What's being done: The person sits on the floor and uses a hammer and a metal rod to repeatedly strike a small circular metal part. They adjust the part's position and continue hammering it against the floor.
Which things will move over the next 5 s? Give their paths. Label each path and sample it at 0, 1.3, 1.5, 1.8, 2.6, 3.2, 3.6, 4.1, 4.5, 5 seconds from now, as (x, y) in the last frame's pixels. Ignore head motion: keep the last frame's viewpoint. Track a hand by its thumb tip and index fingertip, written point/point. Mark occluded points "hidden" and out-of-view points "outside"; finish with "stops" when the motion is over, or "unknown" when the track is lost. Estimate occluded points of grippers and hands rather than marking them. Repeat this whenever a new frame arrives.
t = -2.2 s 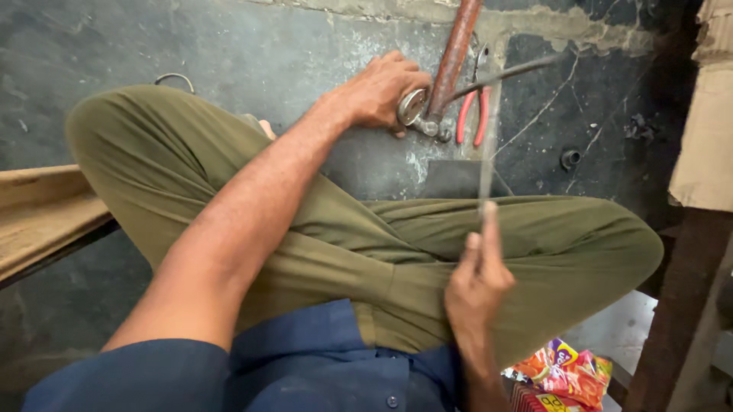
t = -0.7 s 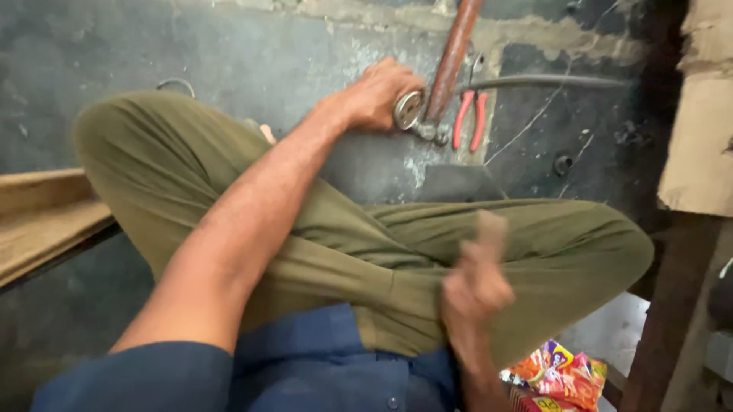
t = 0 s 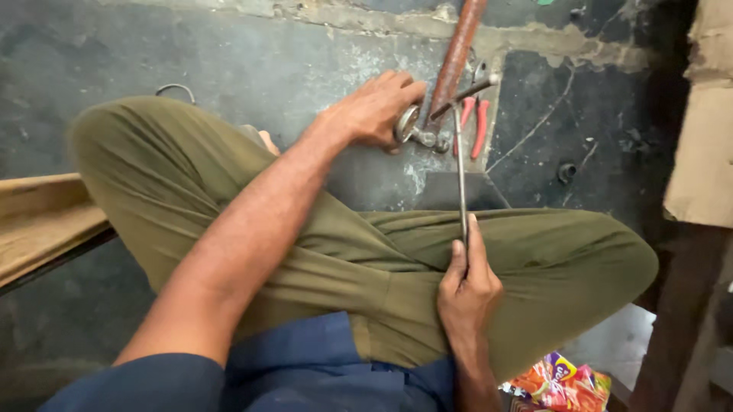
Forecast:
T-shaped metal rod: (460, 174) (539, 167) (440, 169) (471, 167) (464, 174) (474, 174) (503, 169) (441, 183) (442, 178) (501, 167)
left hand: (391, 141)/(418, 97) (396, 134)/(416, 113) (395, 134)/(414, 113) (391, 135)/(411, 113) (389, 137)/(408, 109) (393, 136)/(403, 116) stops
right hand: (460, 249)/(474, 220) (474, 265)/(494, 238) (443, 243)/(458, 215) (453, 249)/(471, 223) (455, 258)/(468, 233) (457, 260)/(471, 234) (465, 260)/(482, 235) (448, 257)/(457, 229) (447, 256)/(459, 231) (461, 259)/(476, 231)

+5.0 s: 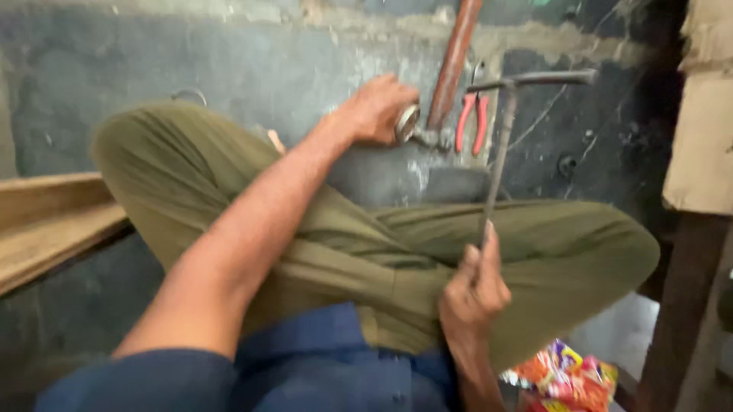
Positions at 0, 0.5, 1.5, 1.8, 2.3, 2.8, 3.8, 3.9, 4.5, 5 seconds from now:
T-shaped metal rod: (502, 156) (443, 166) (454, 171) (449, 176) (475, 165) (453, 175) (454, 170) (459, 168) (520, 152) (461, 167)
left hand: (400, 131)/(407, 113) (394, 131)/(403, 110) (402, 143)/(410, 106) (400, 141)/(410, 105) (402, 141)/(413, 105) (403, 139)/(414, 103) (408, 147)/(420, 102) stops
right hand: (465, 244)/(479, 218) (448, 240)/(459, 214) (455, 232)/(465, 209) (461, 242)/(468, 220) (466, 243)/(475, 219) (464, 238)/(472, 215) (456, 236)/(463, 213) (460, 237)/(467, 214) (478, 243)/(493, 218) (466, 240)/(479, 219)

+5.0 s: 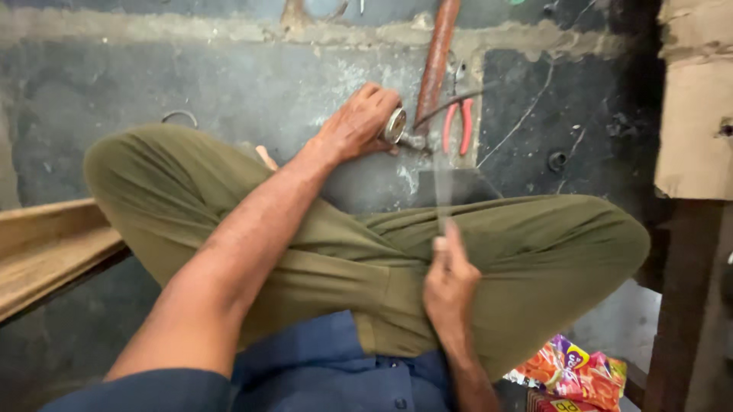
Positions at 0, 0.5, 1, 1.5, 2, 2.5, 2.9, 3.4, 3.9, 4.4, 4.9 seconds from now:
T-shaped metal rod: (442, 172) (448, 170) (496, 151) (434, 175) (466, 161) (459, 162) (430, 173) (460, 158) (465, 168) (431, 172) (447, 161)
right hand: (452, 244)/(465, 222) (447, 241)/(454, 219) (460, 241)/(472, 217) (443, 241)/(447, 218) (454, 239)/(466, 215) (455, 239)/(470, 213) (448, 244)/(456, 214) (450, 237)/(461, 212) (451, 237)/(458, 217) (435, 235)/(443, 210) (448, 234)/(456, 210)

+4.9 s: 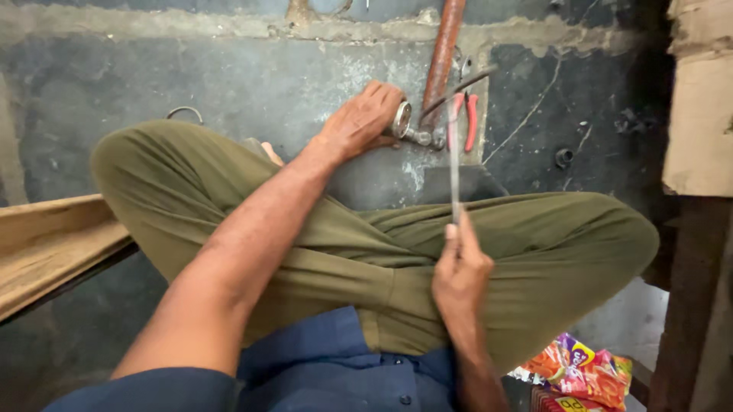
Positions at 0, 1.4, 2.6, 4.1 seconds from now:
T-shaped metal rod: (454, 158) (500, 152) (457, 168) (459, 167)
right hand: (454, 231)/(462, 207) (464, 236)/(478, 212) (452, 242)/(463, 217) (457, 237)/(463, 214)

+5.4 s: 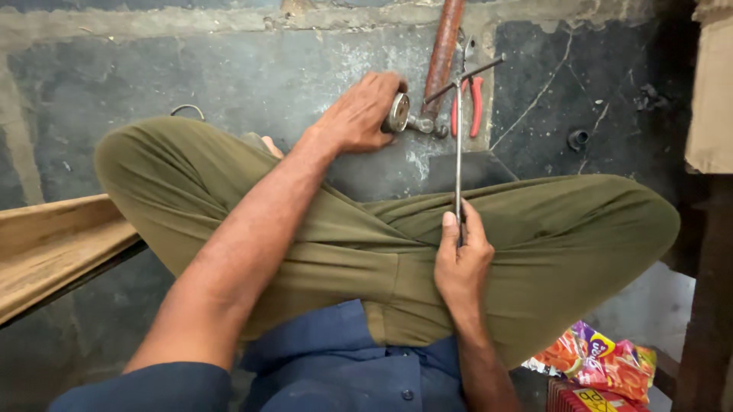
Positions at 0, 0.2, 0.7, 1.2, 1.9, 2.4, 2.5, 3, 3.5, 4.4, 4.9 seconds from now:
T-shaped metal rod: (458, 153) (449, 155) (450, 152) (495, 131) (452, 153) (495, 134) (535, 125) (456, 147) (511, 129) (458, 142) (467, 146)
round cylindrical metal part: (397, 112) (399, 106) (398, 112) (400, 102) (401, 105) (404, 105) (405, 104) (401, 107) (415, 77) (404, 110) (411, 121)
left hand: (392, 132)/(402, 85) (395, 134)/(400, 86) (386, 121)/(393, 88) (394, 126)/(394, 93) (395, 129)/(392, 99) (398, 124)/(394, 98) (399, 124)/(395, 103) (394, 127)/(395, 101) (441, 107)/(435, 54) (394, 123)/(402, 101) (402, 143)/(422, 99)
right hand: (450, 214)/(458, 201) (448, 218)/(457, 196) (449, 222)/(460, 194) (463, 226)/(481, 198) (455, 223)/(465, 195) (476, 224)/(491, 198) (484, 224)/(499, 196) (461, 220)/(472, 195) (479, 208)/(480, 187) (456, 215)/(467, 191) (465, 210)/(472, 187)

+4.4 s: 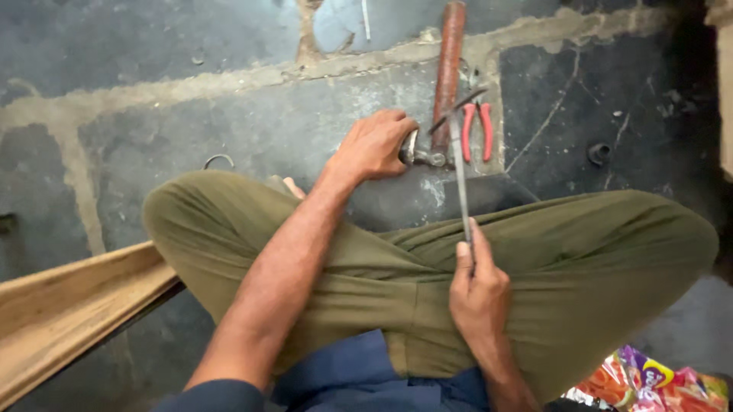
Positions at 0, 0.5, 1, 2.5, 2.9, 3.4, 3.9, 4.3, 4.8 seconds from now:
T-shaped metal rod: (460, 174) (470, 177) (448, 190) (509, 180) (516, 177) (460, 191) (458, 190) (459, 192) (450, 195)
left hand: (401, 158)/(407, 137) (409, 177)/(425, 134) (417, 176)/(411, 140) (415, 172)/(408, 149) (413, 171)/(407, 147) (411, 170)/(406, 146) (406, 167)/(403, 146) (405, 167)/(402, 147) (412, 172)/(406, 136)
right hand: (463, 246)/(473, 220) (473, 240)/(479, 216) (456, 260)/(467, 230) (483, 282)/(500, 252) (484, 282)/(500, 250) (472, 271)/(488, 242) (462, 268)/(473, 239) (459, 262)/(468, 235) (457, 262)/(465, 236)

